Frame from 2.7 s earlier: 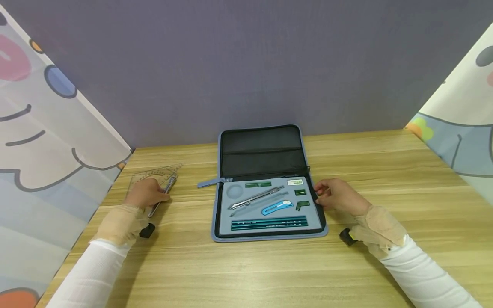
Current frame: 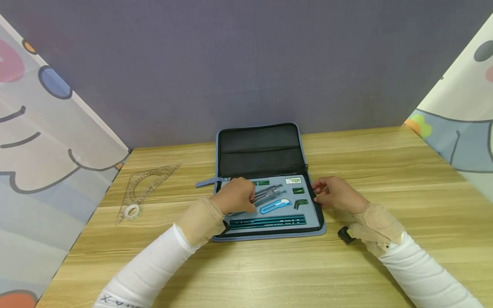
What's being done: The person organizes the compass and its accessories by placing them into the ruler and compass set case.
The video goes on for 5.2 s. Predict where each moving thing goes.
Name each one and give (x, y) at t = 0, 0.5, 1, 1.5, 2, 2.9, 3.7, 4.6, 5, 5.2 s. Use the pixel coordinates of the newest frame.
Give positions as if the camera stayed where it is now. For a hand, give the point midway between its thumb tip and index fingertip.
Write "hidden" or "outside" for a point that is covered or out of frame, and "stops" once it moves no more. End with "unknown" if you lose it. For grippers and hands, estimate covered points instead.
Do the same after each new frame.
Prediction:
left hand: (246, 208) (251, 207) (254, 208) (254, 208) (255, 209) (256, 206) (254, 207) (204, 203) (163, 204) (145, 204)

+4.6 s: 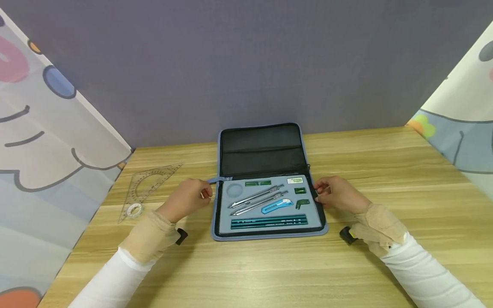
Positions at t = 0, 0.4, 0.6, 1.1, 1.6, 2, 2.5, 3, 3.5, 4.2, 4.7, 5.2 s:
small roll of tape: (135, 210) (135, 209) (135, 208) (135, 207) (136, 205) (136, 206) (147, 203) (164, 201) (181, 195) (199, 192) (211, 190) (226, 190)
left hand: (206, 202) (165, 203) (147, 203) (137, 206) (134, 210) (135, 211) (148, 208) (163, 204) (181, 198) (197, 194) (211, 194) (228, 193)

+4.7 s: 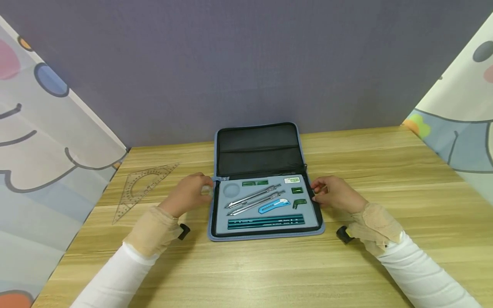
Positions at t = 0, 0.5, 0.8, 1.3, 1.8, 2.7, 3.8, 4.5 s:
small roll of tape: (208, 190) (223, 190) (228, 190) stops
left hand: (208, 194) (224, 193) (230, 194) (234, 194) (236, 193) (238, 193) (237, 193) (211, 187)

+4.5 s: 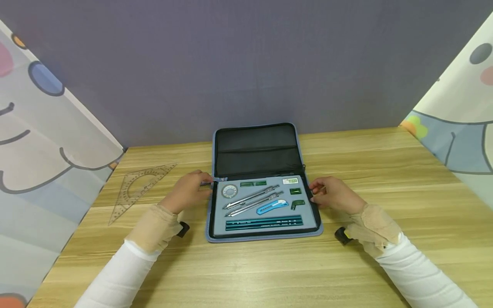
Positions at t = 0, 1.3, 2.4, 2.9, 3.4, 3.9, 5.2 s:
left hand: (209, 188) (126, 188) (120, 197) (120, 195) (122, 189) (123, 190) unknown
right hand: (313, 198) (313, 198) (313, 198) (313, 198) (313, 197) (319, 182) unknown

